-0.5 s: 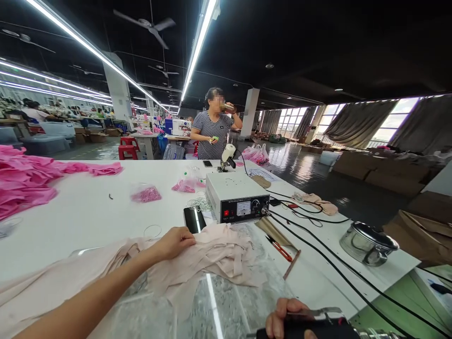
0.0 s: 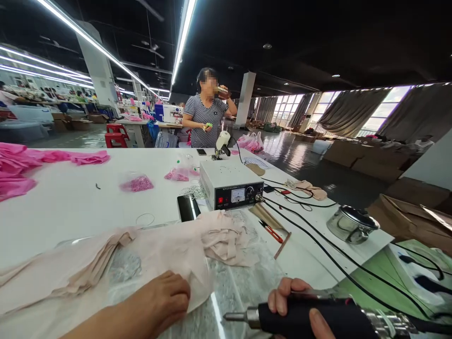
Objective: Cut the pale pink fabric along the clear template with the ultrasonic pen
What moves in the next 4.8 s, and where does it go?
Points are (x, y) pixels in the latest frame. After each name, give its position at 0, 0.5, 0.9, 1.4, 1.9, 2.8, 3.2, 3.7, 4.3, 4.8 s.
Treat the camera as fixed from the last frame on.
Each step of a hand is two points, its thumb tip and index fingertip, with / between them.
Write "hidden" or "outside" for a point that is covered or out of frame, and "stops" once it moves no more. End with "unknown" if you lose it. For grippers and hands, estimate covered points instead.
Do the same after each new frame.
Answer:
black ultrasonic cutting pen: (314, 318) (303, 313) (291, 312) (300, 303) (290, 301) (291, 302) (295, 298) (303, 300) (307, 304) (302, 294)
pale pink fabric piece: (177, 268) (157, 304) (149, 310) (149, 306) (149, 300) (155, 280) (161, 269) (160, 268) (166, 264) (171, 259)
left hand: (184, 304)/(175, 322) (178, 318)/(184, 320) (178, 336)/(198, 326) (184, 332)/(199, 324) (184, 332)/(199, 321) (191, 316)/(211, 306) (203, 301)/(223, 292) (198, 307)/(222, 296) (197, 309)/(221, 302) (194, 306)/(219, 302)
right hand: (316, 309)/(296, 291) (303, 305)/(283, 287) (291, 306)/(272, 289) (289, 286)/(278, 272) (277, 291)/(272, 274) (280, 291)/(272, 274) (283, 287)/(275, 271) (296, 293)/(285, 274) (300, 299)/(287, 278) (292, 286)/(282, 271)

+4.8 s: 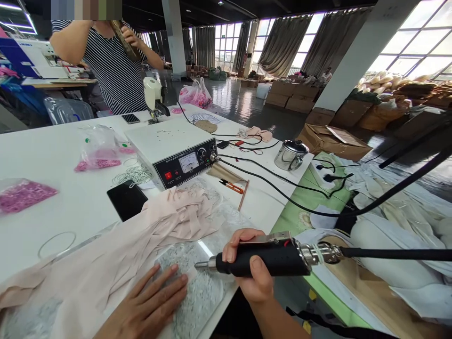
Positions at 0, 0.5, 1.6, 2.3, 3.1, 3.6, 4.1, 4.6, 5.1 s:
black ultrasonic cutting pen: (264, 259) (270, 270) (266, 275) (258, 271) (255, 270) (259, 273) (253, 272) (239, 276) (241, 284)
pale pink fabric piece: (109, 290) (102, 301) (100, 304) (102, 307) (102, 308) (101, 310) (97, 320) (99, 321) (100, 332)
left hand: (166, 310)/(191, 291) (168, 310)/(190, 291) (168, 312)/(190, 294) (171, 311)/(190, 294) (170, 313)/(189, 294) (169, 317)/(190, 296) (164, 323)/(186, 303) stops
right hand: (254, 256)/(243, 242) (263, 269)/(248, 254) (255, 273)/(243, 261) (244, 267)/(235, 254) (240, 266)/(231, 256) (236, 271)/(232, 261) (238, 268)/(228, 256) (220, 272)/(215, 264) (228, 283)/(218, 272)

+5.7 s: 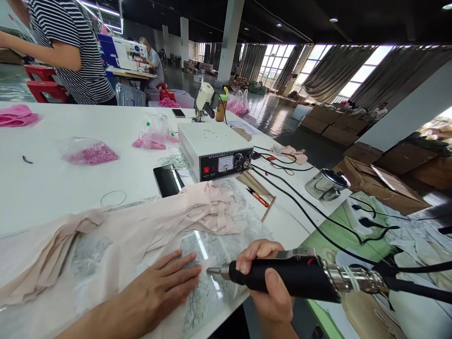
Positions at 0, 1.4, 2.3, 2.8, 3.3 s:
black ultrasonic cutting pen: (285, 277) (299, 292) (300, 289) (299, 287) (295, 283)
pale pink fabric piece: (138, 274) (126, 312) (130, 316) (132, 312) (133, 316)
left hand: (183, 290)/(203, 281) outside/(174, 314) (168, 338)/(181, 300) (189, 329)/(196, 295) (212, 334)/(214, 288)
right hand: (269, 268)/(260, 259) (279, 286)/(266, 267) (286, 293)/(269, 275) (290, 295)/(275, 277) (292, 300)/(276, 277)

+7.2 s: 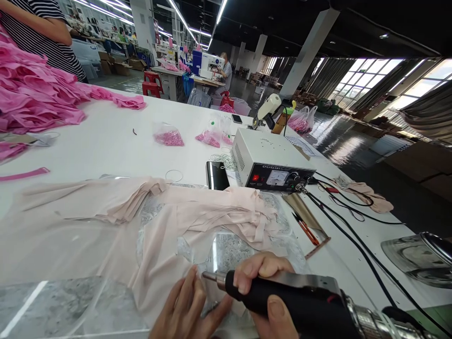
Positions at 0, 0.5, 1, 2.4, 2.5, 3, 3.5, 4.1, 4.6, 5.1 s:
black ultrasonic cutting pen: hidden (298, 305) hidden outside outside (351, 321) (355, 323) (360, 332) outside outside
pale pink fabric piece: (161, 268) (162, 268) (161, 269) (173, 276) (174, 275) (177, 269) (177, 262) (173, 243) (192, 244) (198, 242)
left hand: (228, 335)/(234, 290) (227, 333)/(233, 289) (228, 335)/(234, 290) (184, 281)/(203, 269) (186, 271)/(199, 265) (186, 261)/(179, 273) (197, 246)/(205, 239) (200, 267)/(216, 269) (216, 282)/(230, 289) (210, 272)/(227, 284)

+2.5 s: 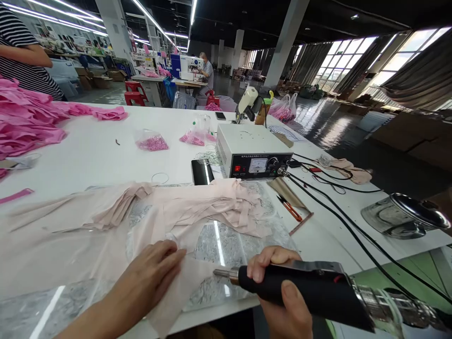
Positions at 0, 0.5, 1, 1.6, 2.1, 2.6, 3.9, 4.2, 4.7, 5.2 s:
black ultrasonic cutting pen: (307, 291) (300, 271) (306, 272) (309, 279) (331, 301) (334, 313) (328, 326) (325, 330) (322, 330) (318, 330)
pale pink fabric piece: (162, 267) (166, 262) (165, 256) (159, 239) (177, 237) (184, 235) (180, 232) (174, 233) (173, 236) (173, 237)
left hand: (174, 262)/(187, 255) (174, 254)/(169, 266) (183, 239)/(192, 232) (186, 257)/(203, 257) (202, 267)/(216, 272) (197, 260)/(214, 269) (200, 267)/(220, 280) (205, 273)/(217, 283) (204, 271)/(215, 284) (205, 272)/(214, 287)
right hand: (290, 280)/(278, 265) (280, 259)/(271, 247) (291, 260)/(280, 246) (298, 270)/(285, 253) (322, 292)/(308, 271) (324, 306)/(308, 282) (315, 315)/(300, 292) (314, 317)/(298, 292) (310, 314)/(295, 290) (305, 313)/(292, 291)

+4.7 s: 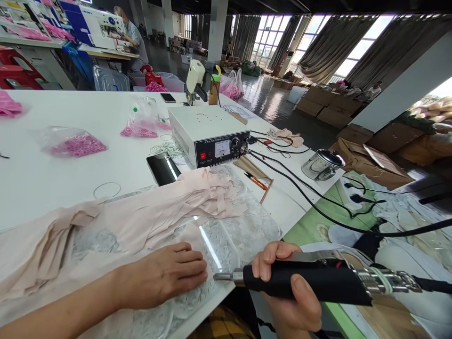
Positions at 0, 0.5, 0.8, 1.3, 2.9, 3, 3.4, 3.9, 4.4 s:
black ultrasonic cutting pen: (307, 282) (306, 285) (308, 285) (305, 288) (306, 289) (305, 290) (306, 292) (303, 298) (307, 295)
pale pink fabric piece: (148, 259) (148, 260) (149, 261) (148, 261) (149, 257) (149, 258) (149, 258) (147, 256) (150, 250)
right hand: (297, 273)/(281, 259) (294, 276)/(280, 261) (297, 277)/(281, 260) (292, 283)/(277, 265) (289, 282)/(275, 263) (287, 284)/(273, 265) (289, 286)/(274, 270) (280, 295)/(268, 277) (282, 291)/(270, 270)

